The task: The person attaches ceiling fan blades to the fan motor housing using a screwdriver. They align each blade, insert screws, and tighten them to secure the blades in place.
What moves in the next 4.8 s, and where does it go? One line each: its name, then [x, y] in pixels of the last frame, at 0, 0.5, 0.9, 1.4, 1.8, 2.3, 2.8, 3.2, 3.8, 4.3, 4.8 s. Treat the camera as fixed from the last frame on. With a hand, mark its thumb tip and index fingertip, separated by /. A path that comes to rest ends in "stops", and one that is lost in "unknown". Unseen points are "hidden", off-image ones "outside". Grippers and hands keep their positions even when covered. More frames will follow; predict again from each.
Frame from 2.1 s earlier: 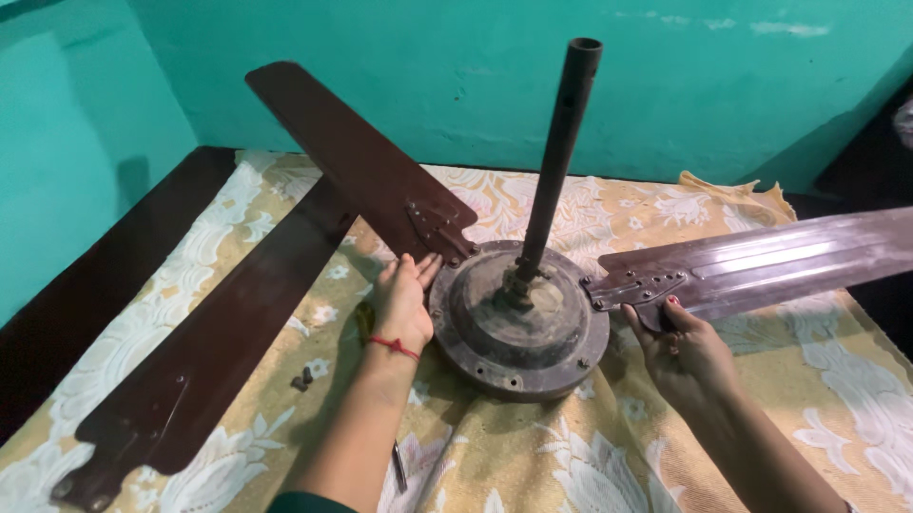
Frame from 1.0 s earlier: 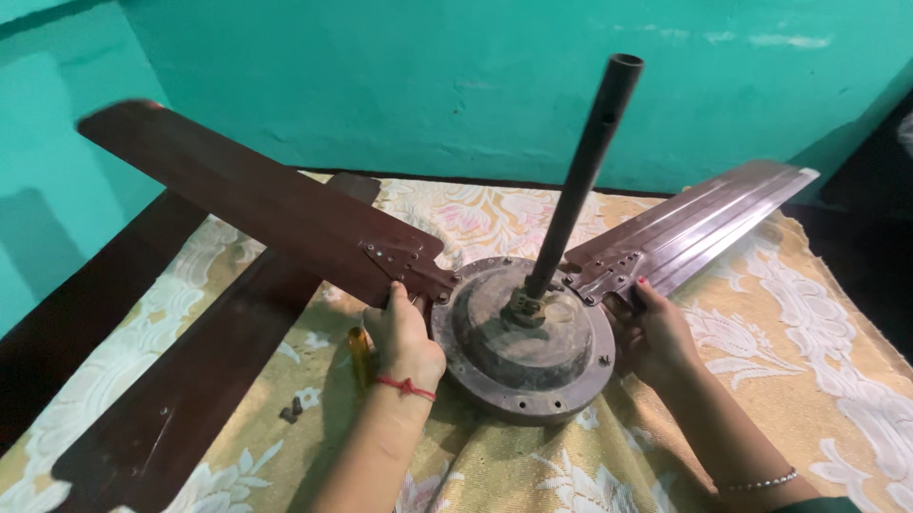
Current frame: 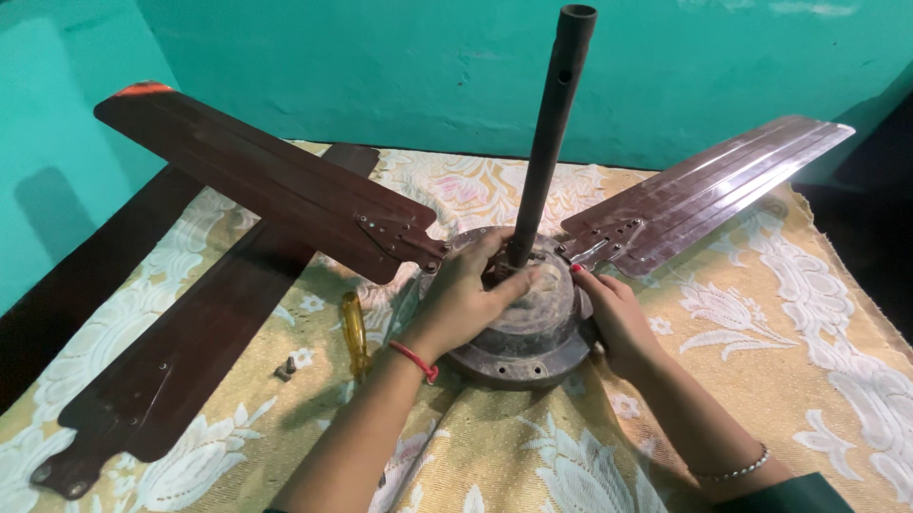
ceiling fan motor with downrod and two attached blades: [514, 302] [514, 303] [518, 301] [514, 294] [527, 291] [520, 289] [514, 289] [517, 287] [500, 285] stops
loose brown fan blade: [211, 316] [211, 316] [211, 316] [211, 316] [211, 316] [211, 316] [211, 316] [211, 316] [211, 316] [211, 316] [257, 264]
left hand: [540, 278]/[529, 243] [534, 277]/[512, 238] [550, 278]/[530, 244] [532, 263]/[504, 240] [542, 259]/[526, 231] [535, 265]/[517, 227] [528, 267]/[512, 231] [527, 266]/[513, 228] [405, 249]/[379, 243] [287, 299]/[254, 277] [267, 329]/[215, 260]
right hand: [579, 265]/[566, 284] [593, 264]/[587, 312] [593, 272]/[579, 301] [596, 268]/[578, 272] [604, 273]/[589, 273] [592, 278]/[570, 267] [589, 279]/[571, 255] [596, 269]/[590, 251] [496, 342]/[490, 286] [368, 362]/[370, 291] [381, 399]/[354, 317]

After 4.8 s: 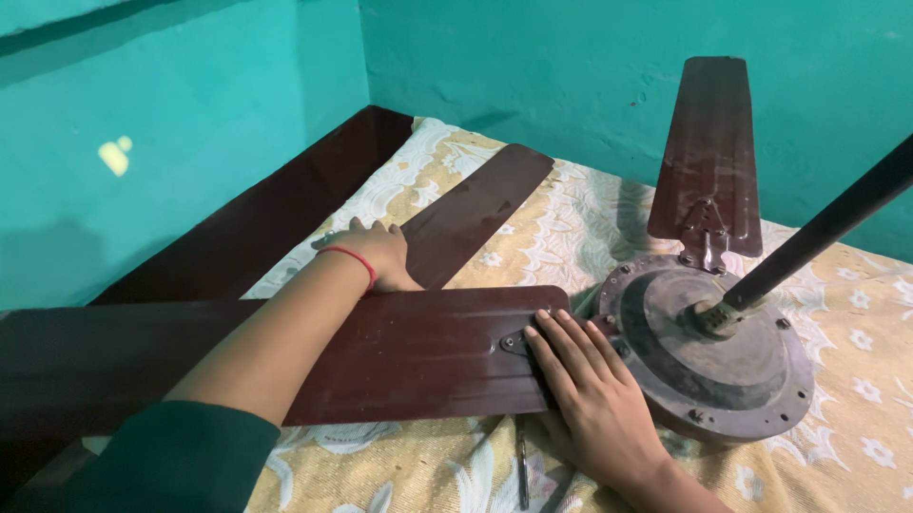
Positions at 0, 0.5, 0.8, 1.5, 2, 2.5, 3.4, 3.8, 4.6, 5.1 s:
loose brown fan blade: [435, 242] [438, 241] [444, 237] [472, 200] [482, 140] outside outside outside outside [814, 475]
left hand: [425, 306]/[390, 227] [423, 306]/[402, 245] [441, 306]/[412, 248] [409, 247]/[415, 236] [430, 200]/[432, 194] [514, 72]/[496, 77] outside outside [842, 489]/[803, 476] [447, 279]/[415, 286]
right hand: [532, 414]/[534, 325] [525, 422]/[529, 341] [527, 424]/[531, 343] [526, 423]/[529, 340] [532, 421]/[528, 341] [523, 418]/[541, 340] outside outside outside [658, 470]/[649, 415]

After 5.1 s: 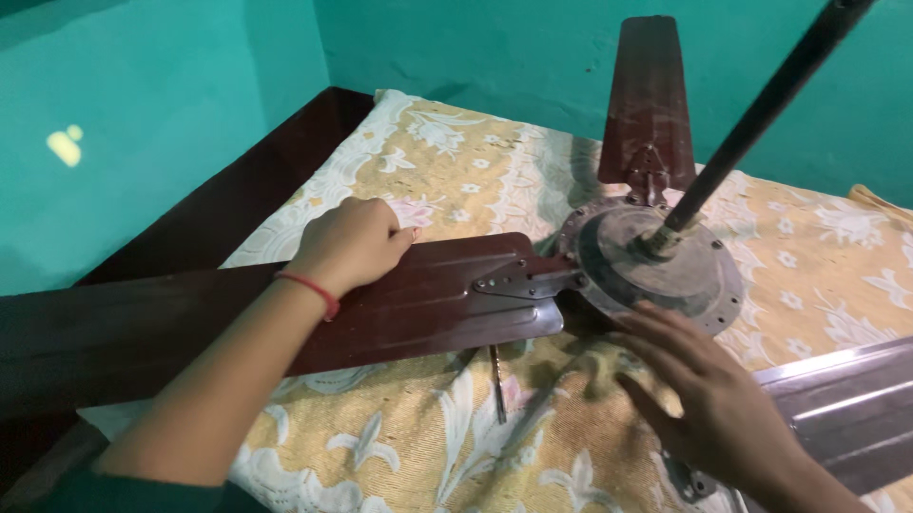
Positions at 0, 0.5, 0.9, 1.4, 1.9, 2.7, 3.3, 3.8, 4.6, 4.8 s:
left hand: [418, 237]/[389, 247] [392, 267]/[389, 280] [395, 268]/[396, 230] [421, 316]/[472, 298] [403, 298]/[404, 293] [387, 233]/[396, 228] [409, 211]/[418, 206] [748, 338]/[773, 329] [760, 358]/[771, 349] [753, 357]/[767, 350]
right hand: [619, 386]/[609, 340] [547, 380]/[525, 356] [563, 385]/[555, 369] [557, 382]/[551, 364] [563, 381]/[558, 361] [554, 383]/[534, 362] [545, 358]/[538, 332] [723, 370]/[733, 343] [769, 361]/[773, 322] [768, 362]/[764, 325]

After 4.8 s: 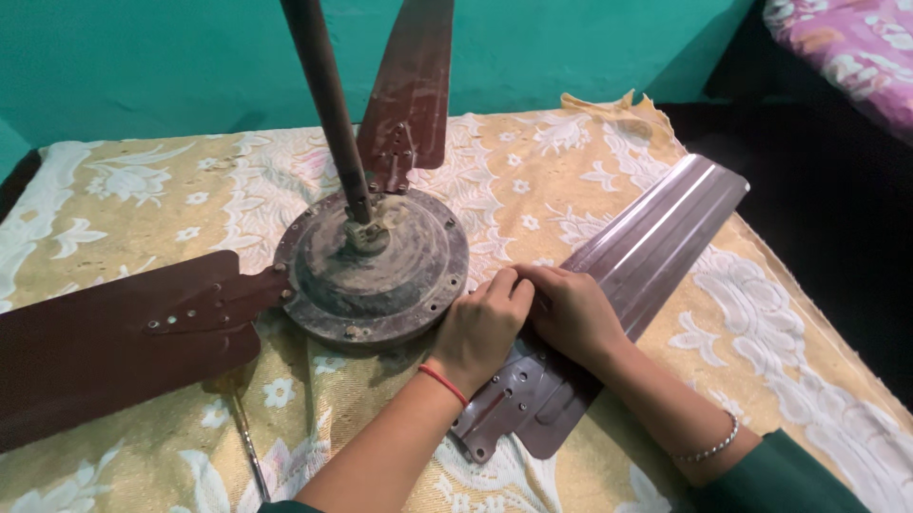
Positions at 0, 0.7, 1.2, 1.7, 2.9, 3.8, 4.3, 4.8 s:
left hand: [512, 303]/[519, 292] [518, 300]/[526, 277] [527, 300]/[537, 292] [525, 287]/[535, 280] [385, 379]/[394, 368] [335, 423]/[356, 414] [382, 452]/[380, 434] [393, 418]/[390, 401]
right hand: [526, 301]/[512, 270] [533, 292]/[518, 263] [567, 273]/[561, 252] [546, 277]/[538, 261] [503, 361]/[492, 328] [455, 433]/[435, 393] [478, 485]/[441, 414] [464, 449]/[441, 378]

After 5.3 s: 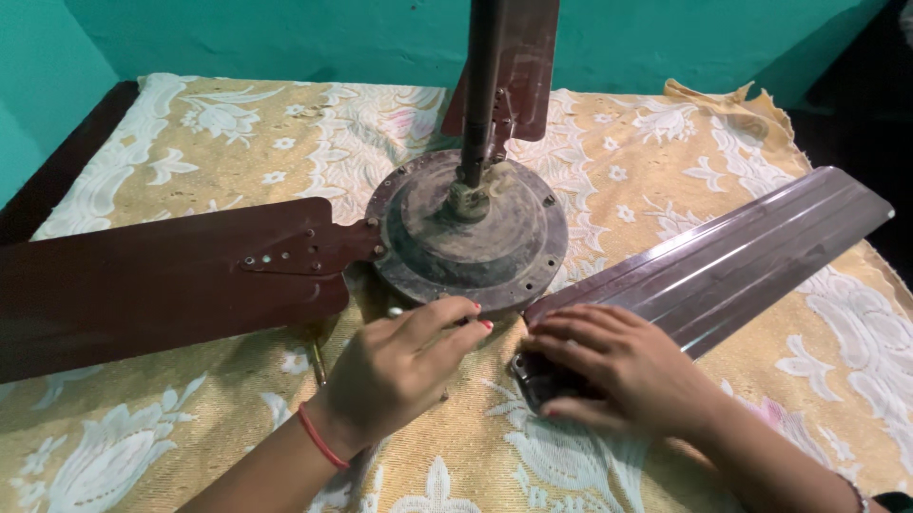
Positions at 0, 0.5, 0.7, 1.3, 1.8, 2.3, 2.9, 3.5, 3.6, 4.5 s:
loose brown fan blade: [713, 278] [703, 271] [705, 271] [685, 286] [696, 284] [694, 276] [740, 275] [785, 328] [798, 312] [790, 323]
left hand: [452, 344]/[475, 327] [412, 282]/[423, 270] [420, 296]/[442, 280] [431, 314]/[451, 296] [507, 383]/[505, 367] [547, 384]/[534, 319] [538, 313]/[539, 304] [486, 266]/[496, 252] [479, 267]/[477, 250] [525, 314]/[515, 247]
right hand: [540, 418]/[525, 338] [605, 392]/[587, 267] [602, 388]/[579, 267] [743, 255]/[800, 239] [745, 253]/[783, 243] [756, 237]/[794, 228] [657, 426]/[601, 245] [681, 392]/[618, 265] [697, 377]/[645, 260] [692, 376]/[646, 263]

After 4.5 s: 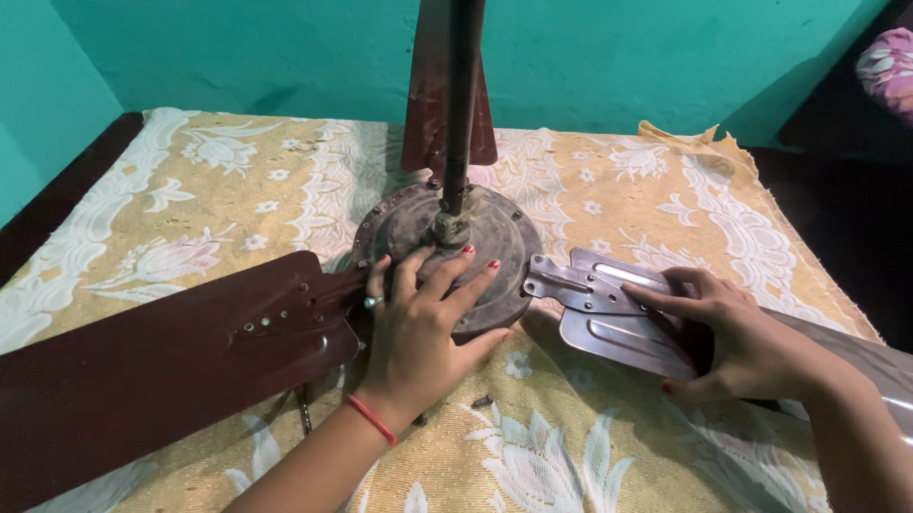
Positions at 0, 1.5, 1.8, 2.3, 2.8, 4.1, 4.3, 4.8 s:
loose brown fan blade: [756, 349] [719, 377] stops
yellow-handled screwdriver: [302, 405] [302, 405] [302, 405] [302, 405] hidden [317, 387] [313, 395] [332, 395]
left hand: [504, 338]/[494, 274] [527, 391]/[535, 372] [535, 380]/[543, 360] [365, 394]/[362, 387] [339, 384]/[343, 390] [284, 458]/[325, 388] [250, 458]/[290, 400] [262, 437]/[294, 407]
right hand: [668, 402]/[623, 290] [549, 412]/[532, 384] [552, 395]/[542, 366] [583, 359]/[577, 335] [586, 350]/[577, 325] [576, 354]/[566, 332] stops

